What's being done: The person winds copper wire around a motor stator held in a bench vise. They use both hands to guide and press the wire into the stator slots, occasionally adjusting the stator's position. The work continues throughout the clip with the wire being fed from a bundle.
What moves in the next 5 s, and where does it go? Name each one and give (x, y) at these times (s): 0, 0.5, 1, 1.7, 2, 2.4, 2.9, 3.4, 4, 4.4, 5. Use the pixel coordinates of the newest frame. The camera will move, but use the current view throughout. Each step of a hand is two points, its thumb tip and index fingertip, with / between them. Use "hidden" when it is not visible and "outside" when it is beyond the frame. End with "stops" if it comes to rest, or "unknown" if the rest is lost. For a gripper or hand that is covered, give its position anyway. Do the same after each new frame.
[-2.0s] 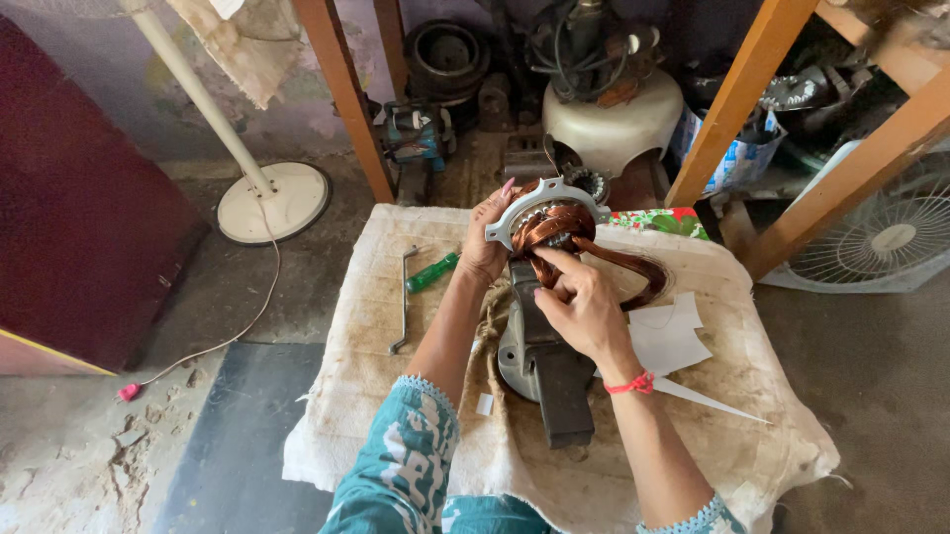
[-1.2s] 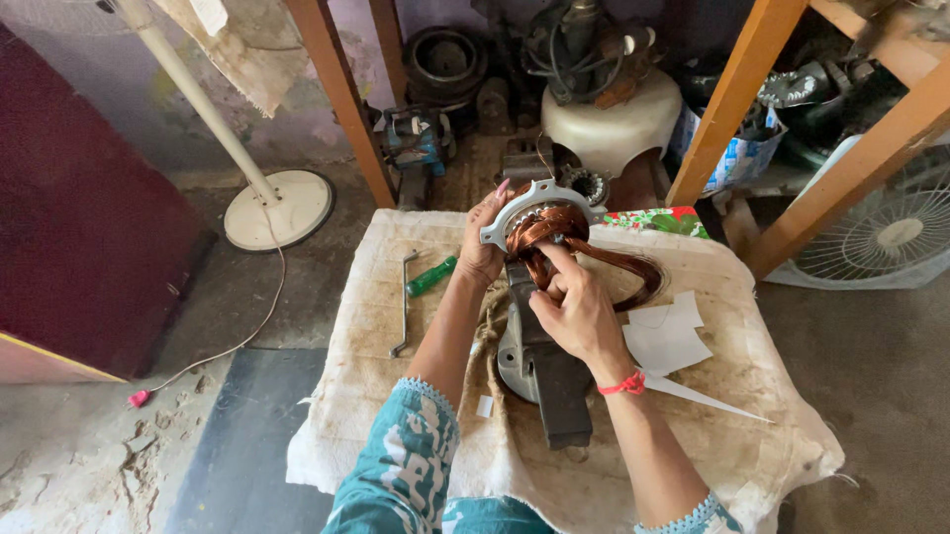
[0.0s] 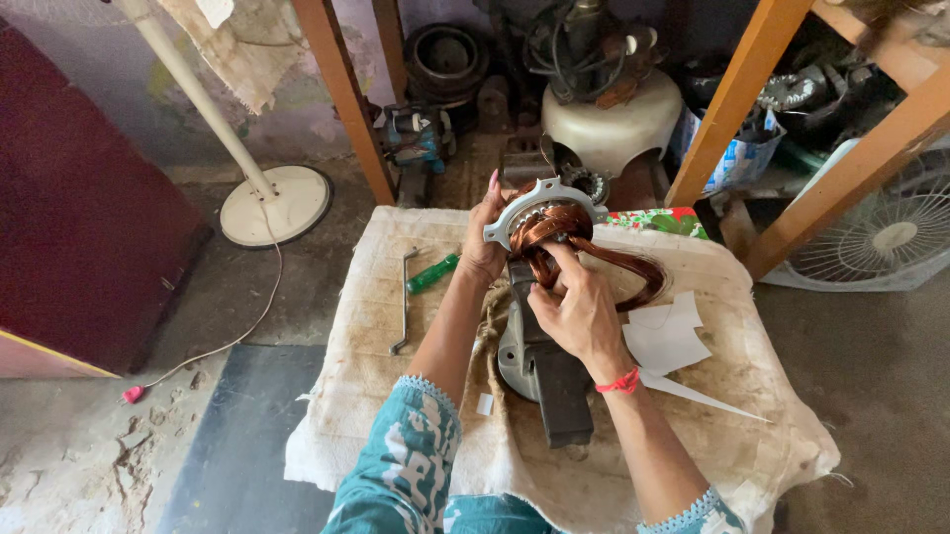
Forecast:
left hand: (493, 188)/(504, 171) (497, 184)/(524, 187) (503, 187)/(532, 189) (501, 194)/(513, 207) (502, 189)/(514, 202) (500, 187)/(517, 198) (499, 189)/(522, 196) (500, 192)/(520, 190) (500, 191)/(519, 186) (503, 189)/(526, 193) (505, 188)/(532, 194)

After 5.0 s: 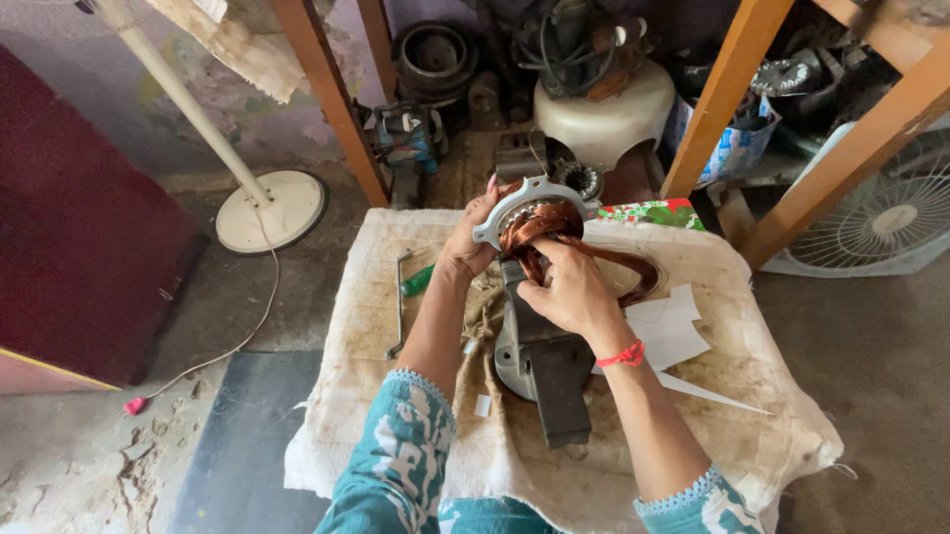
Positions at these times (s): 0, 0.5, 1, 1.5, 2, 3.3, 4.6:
left hand: (493, 187)/(520, 192) (491, 186)/(516, 186) (490, 187)/(506, 174) (491, 192)/(504, 176) (495, 191)/(512, 192) (493, 190)/(510, 192) (491, 193)/(506, 180)
right hand: (525, 285)/(522, 243) (528, 286)/(524, 241) (522, 303)/(523, 252) (516, 304)/(521, 253) (511, 307)/(519, 250) (510, 260)/(521, 253) (526, 269)/(534, 248)

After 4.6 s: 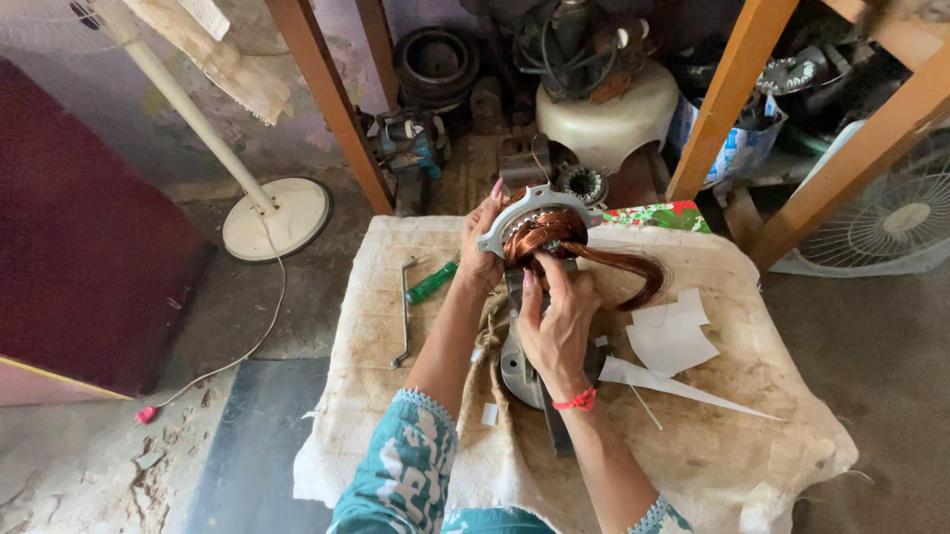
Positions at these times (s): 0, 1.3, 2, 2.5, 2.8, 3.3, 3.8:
left hand: (493, 199)/(508, 186) (492, 199)/(505, 182) (492, 197)/(505, 178) (492, 200)/(505, 185) (495, 199)/(508, 181) (497, 205)/(512, 195) (498, 203)/(513, 209)
right hand: (528, 276)/(536, 255) (523, 281)/(522, 261) (520, 271)/(525, 264) (519, 273)/(525, 261) (522, 274)/(525, 264) (563, 332)/(587, 294) (483, 426)/(479, 403)

